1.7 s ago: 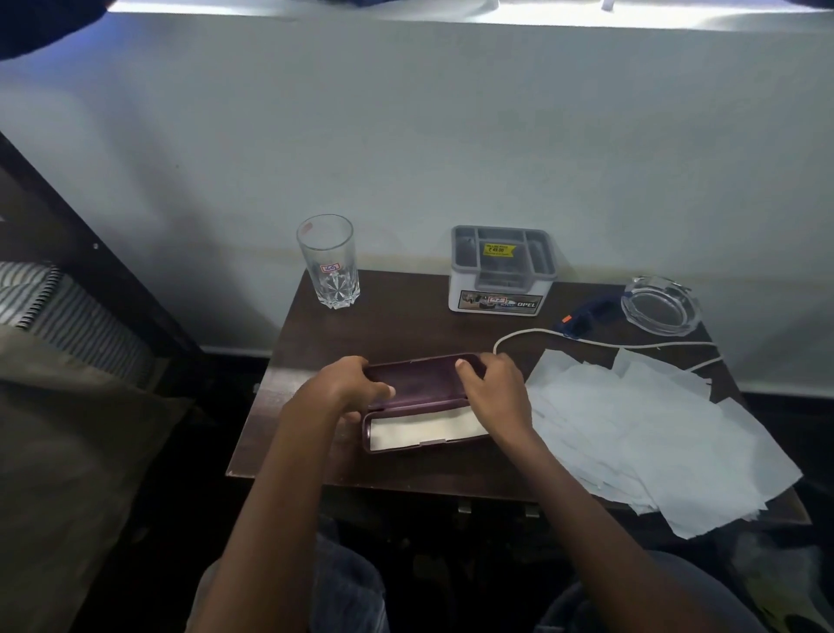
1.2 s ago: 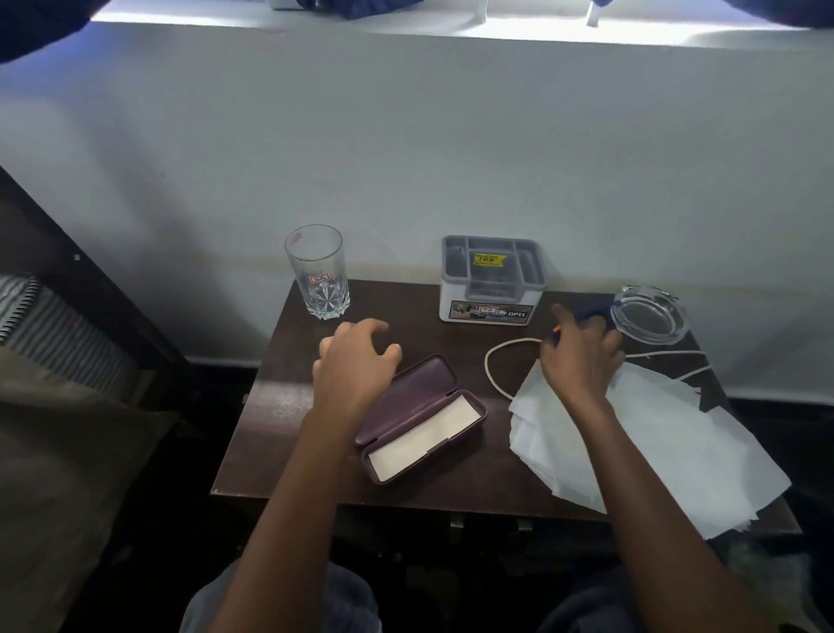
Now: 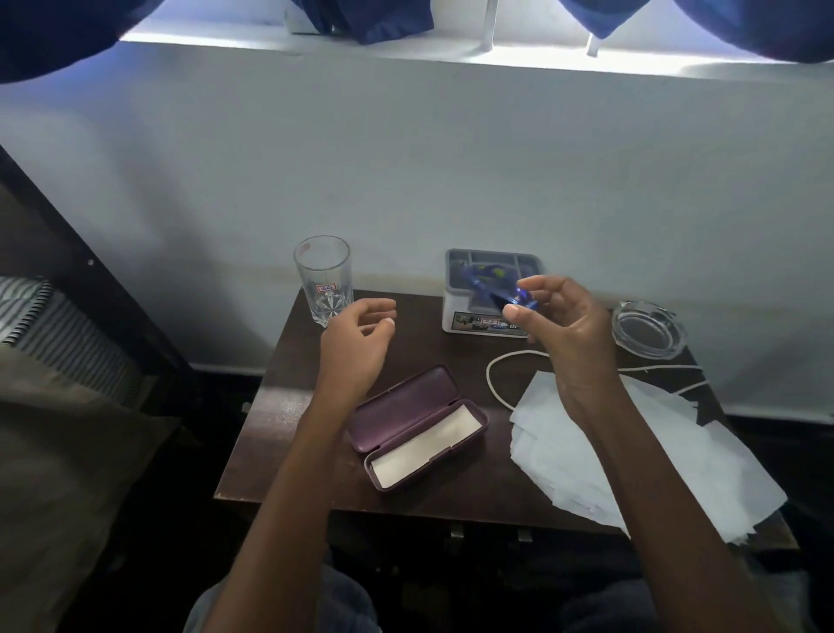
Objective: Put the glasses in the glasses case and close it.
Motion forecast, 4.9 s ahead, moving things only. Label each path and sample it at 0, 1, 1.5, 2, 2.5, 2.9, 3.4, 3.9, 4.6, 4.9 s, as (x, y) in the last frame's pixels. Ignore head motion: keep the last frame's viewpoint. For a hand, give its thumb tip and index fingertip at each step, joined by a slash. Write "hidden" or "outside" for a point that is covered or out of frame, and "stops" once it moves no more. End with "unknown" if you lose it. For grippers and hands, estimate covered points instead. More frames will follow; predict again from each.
purple glasses case: (416, 428) (416, 428) (416, 428) (416, 428) (434, 334) (435, 338) (451, 350) (449, 340) (433, 333) (431, 341)
blue-framed glasses: (500, 290) (431, 438) (429, 446) (428, 445) (437, 357) (438, 360) hidden hidden hidden hidden
left hand: (387, 318)/(395, 303) (404, 454)/(391, 452) (392, 472)/(381, 457) (383, 375)/(384, 375) (389, 325)/(385, 340) (362, 308)/(397, 321) (404, 342)/(403, 334) (407, 343)/(403, 326) (395, 336)/(384, 319) (396, 345)/(385, 333)
right hand: (504, 307)/(519, 285) (458, 401)/(450, 405) (454, 412)/(454, 411) (484, 419)/(466, 410) (494, 375)/(480, 343) (498, 370)/(484, 329) (515, 346)/(504, 334) (504, 338)/(501, 332) (514, 363)/(509, 370) (498, 389)/(499, 386)

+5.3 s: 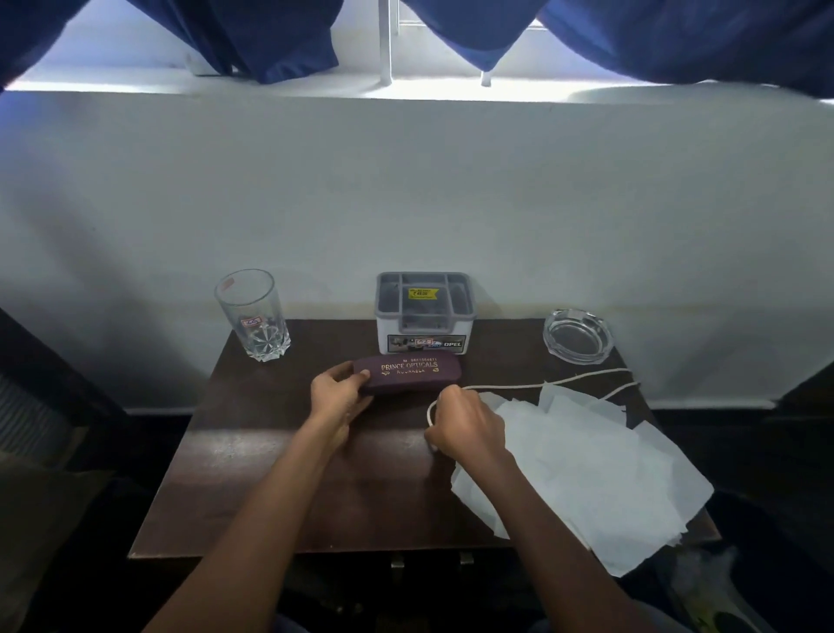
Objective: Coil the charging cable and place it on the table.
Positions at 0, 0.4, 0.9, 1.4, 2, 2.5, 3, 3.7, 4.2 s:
purple glasses case: (407, 372) (427, 365) (434, 362) stops
white charging cable: (515, 386) (532, 381) (535, 384) (548, 379) (579, 399) (624, 485) hidden hidden hidden
left hand: (368, 374)/(356, 366) (403, 378)/(385, 347) (414, 346)/(399, 366) (450, 381)/(456, 380) (429, 361)/(430, 348) (473, 506)/(482, 502) (398, 500)/(414, 440) outside outside
right hand: (438, 431)/(437, 418) (442, 416)/(434, 409) (444, 402)/(435, 408) (523, 456)/(529, 458) (578, 381)/(550, 379) (633, 354)/(661, 339) outside unknown

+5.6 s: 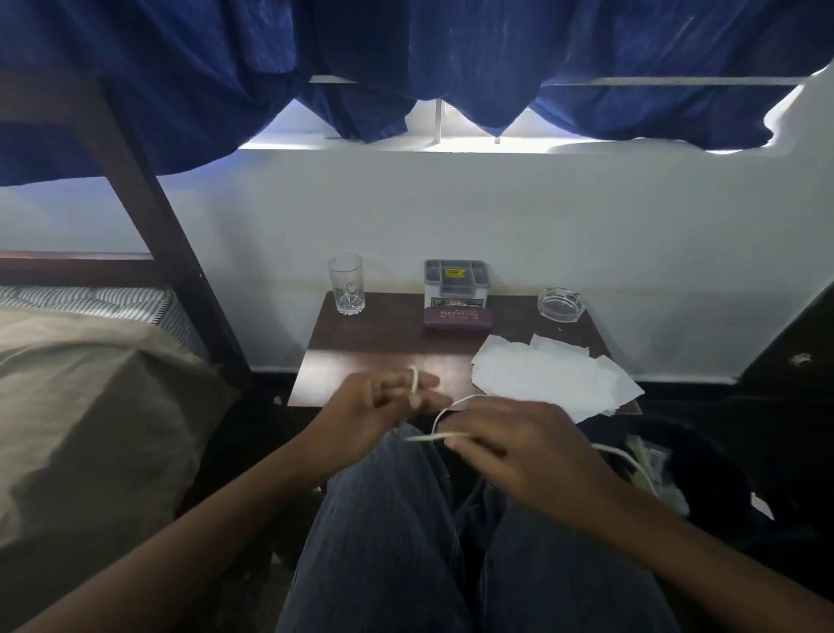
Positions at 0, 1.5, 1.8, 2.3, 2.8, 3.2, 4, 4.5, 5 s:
white charging cable: (440, 424) (455, 447) (454, 453) (382, 388) (432, 438) (457, 448) (407, 423) (446, 465) (434, 417)
left hand: (425, 397)/(442, 385) (459, 414)/(461, 457) (454, 409)/(453, 443) (359, 340)/(361, 352) (428, 387)/(445, 425) (452, 395)/(440, 425) (410, 373)/(436, 401) (463, 408)/(451, 451) (426, 365)/(424, 389)
right hand: (447, 437)/(434, 434) (449, 445)/(458, 439) (455, 420)/(488, 423) (440, 494)/(433, 482) (448, 414)/(423, 412) (477, 390)/(484, 410) (439, 473)/(410, 465) (451, 420)/(474, 423) (457, 418)/(439, 397)

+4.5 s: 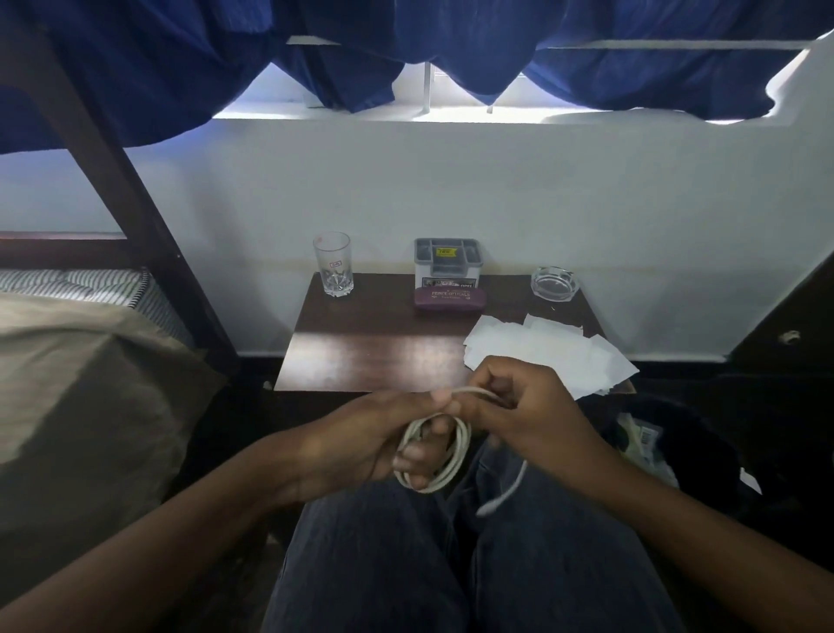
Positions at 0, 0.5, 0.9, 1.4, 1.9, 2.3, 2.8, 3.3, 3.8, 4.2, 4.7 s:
white charging cable: (437, 450) (424, 399) (446, 405) (432, 408) (399, 361) (423, 384) (426, 379) (422, 374) (361, 346) (371, 363) (449, 449)
left hand: (455, 390)/(442, 435) (415, 344)/(413, 370) (427, 367)/(455, 375) (423, 364)/(447, 377) (369, 331)/(387, 324) (391, 354)/(413, 343) (393, 348)/(425, 358) (385, 350)/(415, 362) (318, 317)/(342, 308) (336, 329)/(356, 320) (451, 394)/(470, 418)
right hand: (442, 403)/(467, 405) (449, 400)/(429, 378) (464, 392)/(446, 367) (455, 395)/(447, 391) (482, 373)/(478, 376) (468, 378)/(470, 378) (442, 433)/(431, 392) (409, 482)/(414, 482) (393, 500)/(367, 419) (378, 573)/(343, 513) (461, 384)/(461, 381)

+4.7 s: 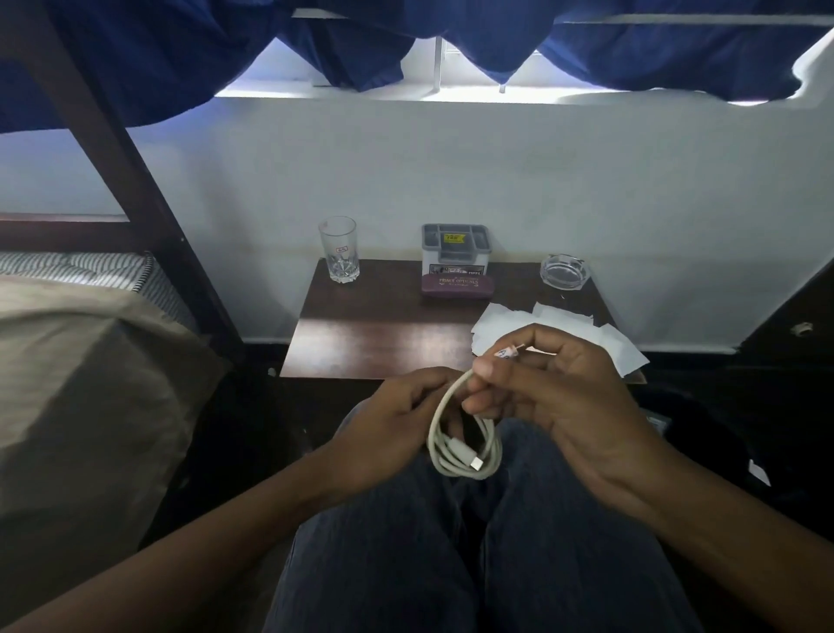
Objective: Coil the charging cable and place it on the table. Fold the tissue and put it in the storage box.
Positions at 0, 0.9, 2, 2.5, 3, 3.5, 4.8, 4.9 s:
white charging cable: (464, 437) (453, 411) (452, 410) (467, 378) (501, 293) (523, 268) (511, 288) (511, 288)
left hand: (465, 382)/(485, 407) (448, 381)/(470, 363) (440, 371)/(458, 383) (442, 333)/(464, 346) (461, 278)/(474, 274) (468, 284)/(476, 272) (461, 317)/(468, 307) (461, 323)/(468, 316)
right hand: (478, 370)/(477, 368) (474, 379)/(479, 379) (470, 406)/(472, 391) (484, 366)/(481, 354) (515, 297)/(514, 292) (534, 270)/(532, 271) (504, 317)/(500, 315) (500, 329)/(493, 327)

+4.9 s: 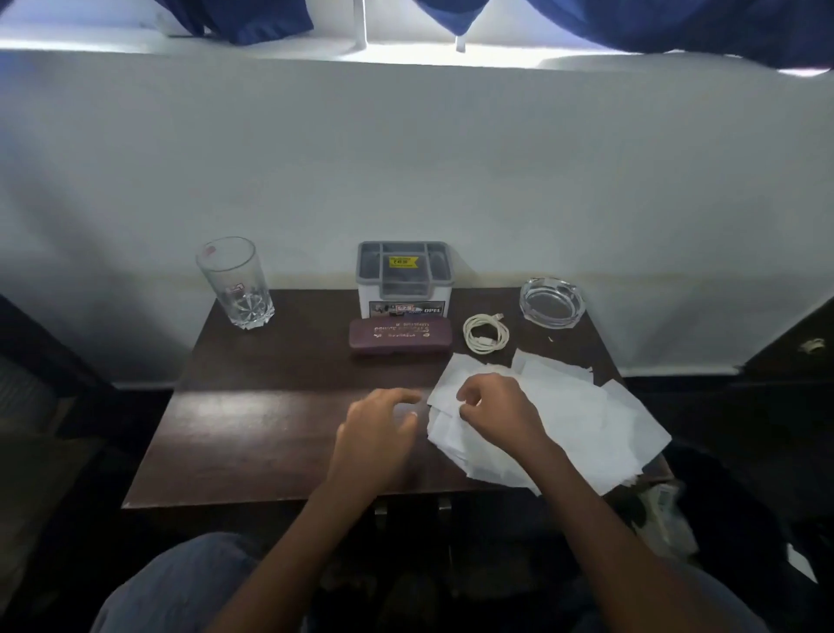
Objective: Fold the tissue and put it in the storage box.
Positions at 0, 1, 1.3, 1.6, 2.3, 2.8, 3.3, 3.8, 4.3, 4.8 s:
white tissue: (555, 388) (523, 388) (517, 369) (462, 319) (394, 351) (396, 369) (400, 375) (469, 388) (433, 385) (394, 372)
white tissue: (593, 444) (593, 444) (593, 444) (593, 444) (593, 444) (535, 433) (490, 409) (410, 368) (418, 374) (392, 364)
left hand: (409, 407)/(421, 389) (417, 379)/(436, 374) (417, 374)/(435, 367) (440, 349)/(440, 344) (382, 316)/(393, 331) (384, 337)/(394, 340) (392, 345)/(403, 350) (413, 353)/(429, 356) (386, 321)/(440, 345) (382, 348)/(389, 347)
right hand: (468, 402)/(458, 396) (550, 384)/(546, 379) (534, 345)/(538, 344) (485, 314)/(497, 310) (482, 345)/(478, 344) (520, 407)/(512, 399) (490, 380)/(491, 371) (427, 343)/(429, 329) (439, 346)/(433, 330) (509, 340)/(505, 340)

